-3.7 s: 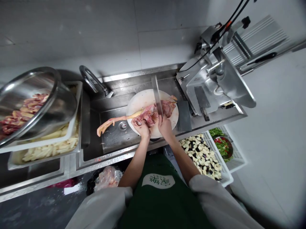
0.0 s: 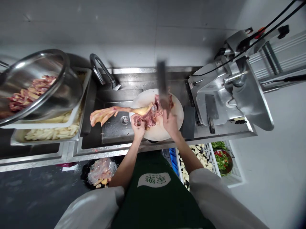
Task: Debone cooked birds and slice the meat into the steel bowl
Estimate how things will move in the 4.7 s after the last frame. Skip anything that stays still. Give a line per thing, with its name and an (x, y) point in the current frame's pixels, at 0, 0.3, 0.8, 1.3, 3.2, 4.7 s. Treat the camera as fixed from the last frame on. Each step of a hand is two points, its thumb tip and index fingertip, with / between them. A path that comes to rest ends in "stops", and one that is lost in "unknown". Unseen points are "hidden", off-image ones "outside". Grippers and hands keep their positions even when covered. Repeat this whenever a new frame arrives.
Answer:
steel cleaver: (158, 112) (158, 113) (154, 112) (148, 111) (158, 122) (193, 135)
duck half with leg: (142, 116) (143, 118) (137, 117) (136, 115) hidden (120, 125)
duck half with leg: (164, 104) (157, 105) stops
left hand: (144, 122)/(139, 118) (143, 123)/(138, 118) (130, 116)/(124, 113) (135, 114)/(120, 113) unknown

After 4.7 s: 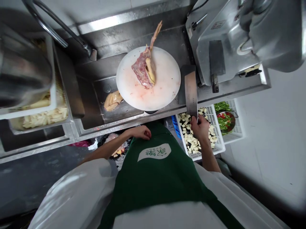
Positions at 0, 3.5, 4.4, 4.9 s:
steel cleaver: (191, 94) (123, 89) (114, 109) (170, 72)
duck half with leg: (145, 67) hidden (79, 128) (84, 128)
right hand: (193, 117)/(191, 117) (130, 106)/(129, 105) (127, 113)/(130, 115) (169, 82)/(171, 88)

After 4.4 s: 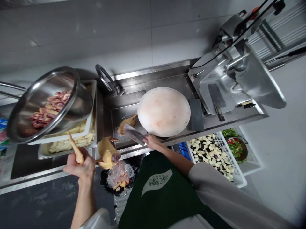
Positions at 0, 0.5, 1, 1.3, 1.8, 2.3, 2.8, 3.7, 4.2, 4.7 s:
steel cleaver: (135, 135) (182, 105) (138, 117) (175, 102) (165, 109) (141, 125) (164, 99) (173, 99) (137, 101) (125, 93)
duck half with leg: (106, 153) (107, 154) (107, 151) (106, 152) (107, 149) (106, 145) (107, 147) (113, 148) (109, 155) (107, 158)
left hand: (89, 147)/(84, 158) (92, 148)/(91, 155) (92, 145)/(90, 153) (94, 150)/(92, 154) (97, 146)/(96, 152) (96, 139)/(95, 146) (98, 143)/(97, 149) (104, 147)/(104, 153) (101, 155)/(102, 159) (101, 160)/(102, 164)
right hand: (146, 139)/(148, 140) (182, 112)/(184, 117) (148, 122)/(150, 124) (175, 109)/(177, 114) (167, 117)/(170, 122) (146, 134)/(149, 137) (168, 110)/(170, 106) (174, 114)/(174, 113) (142, 108)/(142, 111) (131, 97)/(132, 97)

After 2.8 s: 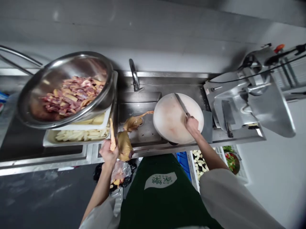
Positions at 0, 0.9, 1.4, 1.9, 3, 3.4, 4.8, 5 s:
steel cleaver: (182, 106) (190, 109) (157, 103) (148, 93) (169, 92) (177, 92) (189, 116) (164, 114)
duck half with leg: (123, 146) (128, 148) (124, 155) (121, 158) (125, 154) (127, 153) (127, 149) (126, 150)
left hand: (116, 141)/(113, 147) (119, 146)/(118, 151) (117, 154)/(116, 158) (115, 159)/(115, 163) (119, 154)/(119, 159) (120, 154)/(119, 158) (121, 149)/(118, 153) (120, 150)/(117, 154)
right hand: (185, 118)/(186, 115) (189, 123)/(188, 122) (160, 112)/(159, 115) (153, 98)/(154, 99) (175, 90)/(177, 91) (188, 96)/(190, 99) (188, 122)/(186, 127) (169, 122)/(168, 127)

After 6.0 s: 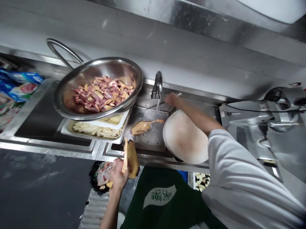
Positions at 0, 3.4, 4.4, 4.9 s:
steel cleaver: (158, 104) (216, 149) (198, 131) (191, 130)
duck half with leg: (132, 159) (204, 140) (207, 141) (205, 147)
duck wing: hidden hidden (193, 149) (186, 151)
left hand: (126, 162)/(125, 169) (200, 137)/(197, 136) (192, 138)/(192, 140) (187, 140)/(187, 139)
right hand: (168, 100)/(170, 102) (219, 162)/(217, 159) (198, 150)/(196, 145) (190, 146)/(190, 140)

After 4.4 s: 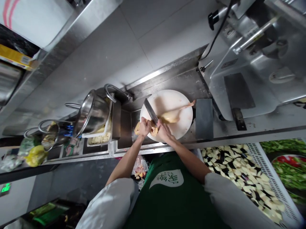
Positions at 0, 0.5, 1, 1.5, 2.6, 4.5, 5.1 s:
steel cleaver: (151, 112) (148, 113) (151, 119) (150, 107) (141, 101) (150, 117) (185, 146)
duck half with leg: (169, 116) (167, 123) (163, 125) (165, 113) (163, 112) (166, 120) (166, 120)
duck wing: (153, 130) (147, 134) (140, 131) (148, 123) (146, 123) (133, 141) (152, 100)
left hand: (148, 121)/(147, 122) (146, 123)/(145, 123) (145, 123)/(143, 121) (146, 116)/(143, 115) (145, 118)/(143, 118) (135, 131)/(136, 132) (151, 112)/(152, 109)
right hand: (157, 129)/(158, 125) (151, 128)/(154, 122) (154, 130)/(157, 128) (156, 118)/(158, 116) (148, 117)/(152, 115) (154, 129)/(157, 124) (186, 163)/(188, 162)

